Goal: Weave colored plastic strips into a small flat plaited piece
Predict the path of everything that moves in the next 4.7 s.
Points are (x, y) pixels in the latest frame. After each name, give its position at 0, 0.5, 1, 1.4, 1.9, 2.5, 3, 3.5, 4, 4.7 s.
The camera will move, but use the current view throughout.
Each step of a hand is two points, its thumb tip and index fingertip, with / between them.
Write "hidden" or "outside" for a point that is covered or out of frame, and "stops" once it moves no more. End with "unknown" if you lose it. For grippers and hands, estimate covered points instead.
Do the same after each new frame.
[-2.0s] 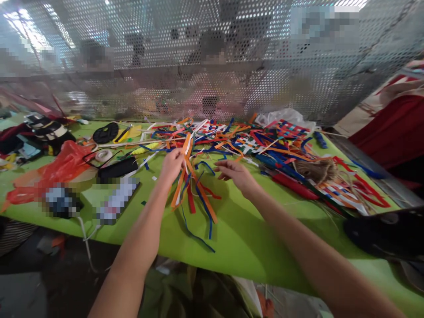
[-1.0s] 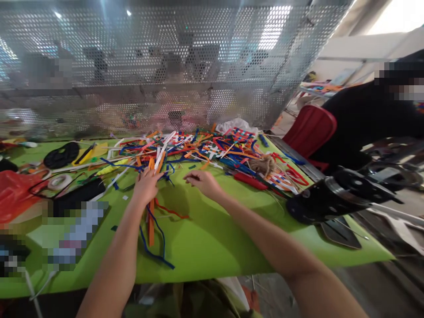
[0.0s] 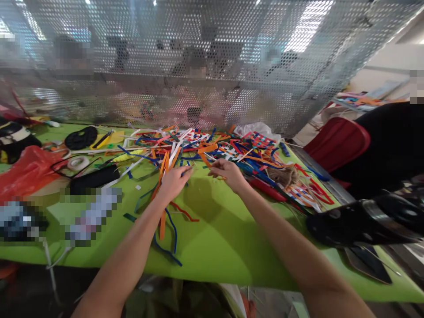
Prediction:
kinked orange plastic strip: (206, 158) (189, 171) (181, 169) (177, 160) (175, 163) (179, 167) (186, 170) (180, 168) (191, 173) (186, 167)
left hand: (192, 170)/(195, 169) (192, 165)/(194, 172) (181, 158)/(186, 163) (186, 158)/(189, 165) (179, 154)/(180, 160) (184, 157)/(185, 162) (191, 164)/(192, 169) (185, 159)/(186, 164) (194, 165)/(197, 170) (192, 163)/(191, 170)
right hand: (208, 167)/(212, 168) (193, 187)/(197, 185) (193, 189)/(195, 188) (196, 186)/(197, 184) (198, 182)/(196, 180) (201, 179)/(197, 178) (201, 174)/(199, 175) (197, 184)/(196, 184) (193, 186)/(194, 185) (200, 174)/(198, 173)

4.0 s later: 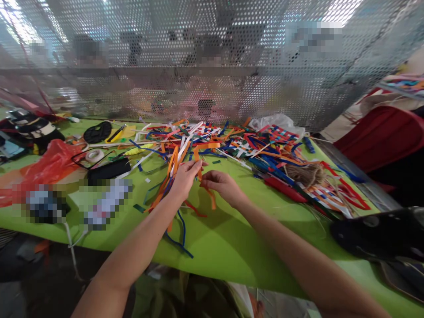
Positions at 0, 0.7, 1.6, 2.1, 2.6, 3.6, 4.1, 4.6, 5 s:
kinked orange plastic strip: (199, 168) (195, 162) (201, 169) (203, 168) (203, 175) (204, 187) (212, 185) (218, 188) (222, 201)
left hand: (203, 160)/(206, 165) (200, 158)/(200, 165) (210, 168)/(207, 172) (204, 162)/(202, 166) (205, 164)/(206, 170) (216, 177)/(217, 182) (219, 181)/(221, 186) (211, 171)/(217, 169) (198, 163)/(206, 161)
right hand: (201, 182)/(202, 181) (209, 169)/(207, 169) (213, 171)/(212, 175) (206, 175)/(206, 177) (203, 180)/(206, 183) (215, 165)/(211, 165) (217, 166)/(215, 166) (210, 172)/(212, 177) (204, 178)/(204, 185)

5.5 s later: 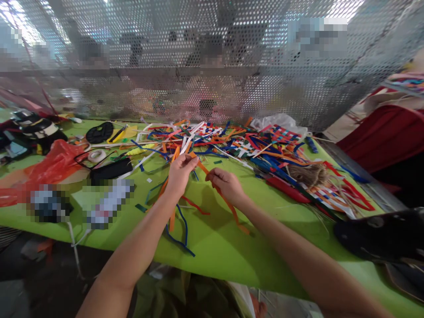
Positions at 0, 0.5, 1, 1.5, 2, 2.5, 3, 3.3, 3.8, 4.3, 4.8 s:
kinked orange plastic strip: (221, 193) (224, 184) (223, 183) (220, 166) (207, 174) (196, 197) (196, 201) (191, 205) (188, 213) (188, 211) (187, 209)
left hand: (200, 156)/(195, 162) (205, 165)/(197, 171) (204, 161)/(197, 169) (202, 157)/(198, 164) (207, 165)/(207, 168) (212, 172)/(212, 178) (212, 172)/(212, 176) (214, 171)/(212, 178) (211, 178)/(210, 183) (210, 177)/(211, 182) (210, 173)/(210, 178)
right hand: (209, 175)/(207, 181) (215, 170)/(211, 175) (214, 170)/(213, 175) (220, 166)/(219, 172) (205, 180)/(209, 185) (217, 165)/(216, 166) (213, 168)/(217, 171) (216, 166)/(217, 169) (214, 174)/(219, 183) (213, 175)/(217, 183) (216, 169)/(217, 174)

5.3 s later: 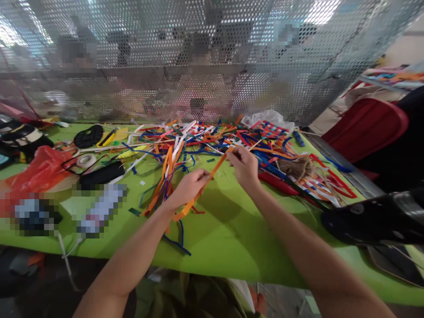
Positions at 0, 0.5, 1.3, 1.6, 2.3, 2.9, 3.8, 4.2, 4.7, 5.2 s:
kinked orange plastic strip: (206, 182) (209, 176) (222, 169) (222, 175) (229, 164) (231, 158) (209, 177) (200, 176) (200, 171) (204, 171)
left hand: (210, 175)/(209, 180) (206, 178)/(207, 179) (213, 185)/(212, 184) (220, 188)/(218, 191) (209, 185)/(216, 180) (203, 178)/(207, 175) (204, 173)/(207, 176) (207, 175)/(209, 174) (205, 166)/(201, 173) (208, 168)/(209, 177)
right hand: (225, 153)/(230, 159) (209, 162)/(214, 171) (230, 147)/(232, 157) (221, 154)/(226, 163) (238, 145)/(240, 155) (239, 142)/(242, 153) (213, 158)/(216, 166) (210, 161)/(214, 168) (206, 161)/(208, 165) (204, 165)/(211, 170)

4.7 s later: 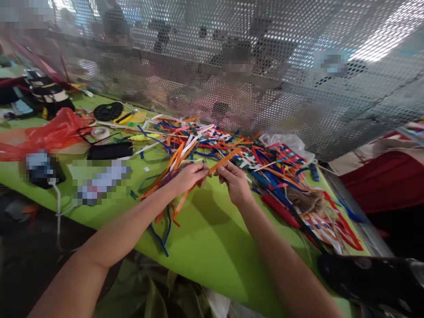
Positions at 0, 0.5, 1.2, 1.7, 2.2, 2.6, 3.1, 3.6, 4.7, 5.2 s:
kinked orange plastic strip: (207, 174) (211, 175) (210, 174) (209, 175) (213, 174) (220, 174) (227, 169) (227, 170) (232, 170) (202, 157)
left hand: (214, 170)/(208, 176) (216, 174)/(214, 182) (208, 176)/(208, 183) (206, 176)/(206, 182) (207, 176)/(206, 181) (212, 178)/(210, 182) (214, 178)/(212, 181) (213, 180)/(214, 182) (216, 181)/(213, 183) (204, 162)/(202, 164)
right hand: (217, 165)/(217, 170) (213, 169)/(219, 176) (213, 171)/(216, 174) (210, 172)/(213, 177) (227, 163)/(230, 169) (237, 158)/(239, 166) (218, 167)/(218, 174) (218, 168)/(218, 173) (221, 166)/(221, 176) (196, 184)/(197, 188)

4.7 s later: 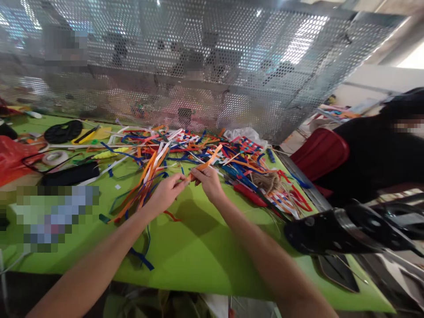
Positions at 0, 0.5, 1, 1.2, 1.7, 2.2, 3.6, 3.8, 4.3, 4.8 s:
kinked orange plastic strip: (201, 168) (171, 161) (169, 165) (167, 166) (166, 162) (150, 162) hidden hidden hidden hidden
bundle of colored plastic strips: (150, 174) (150, 174) (150, 174) (150, 174) (150, 174) (144, 180) (153, 152) (150, 160) (151, 172) (147, 146)
left hand: (189, 181)/(187, 184) (175, 165)/(173, 168) (173, 168)/(169, 171) (173, 166)/(167, 170) (172, 165)/(166, 169) (146, 166)/(150, 165) (144, 152)/(154, 130) (147, 160)/(155, 143) (145, 183)/(149, 161) (147, 153)/(151, 145)
right hand: (190, 166)/(193, 176) (169, 189)/(173, 193) (174, 190)/(173, 194) (174, 189)/(173, 193) (173, 191)/(172, 193) (187, 176)/(186, 179) (189, 177)/(188, 178) stops

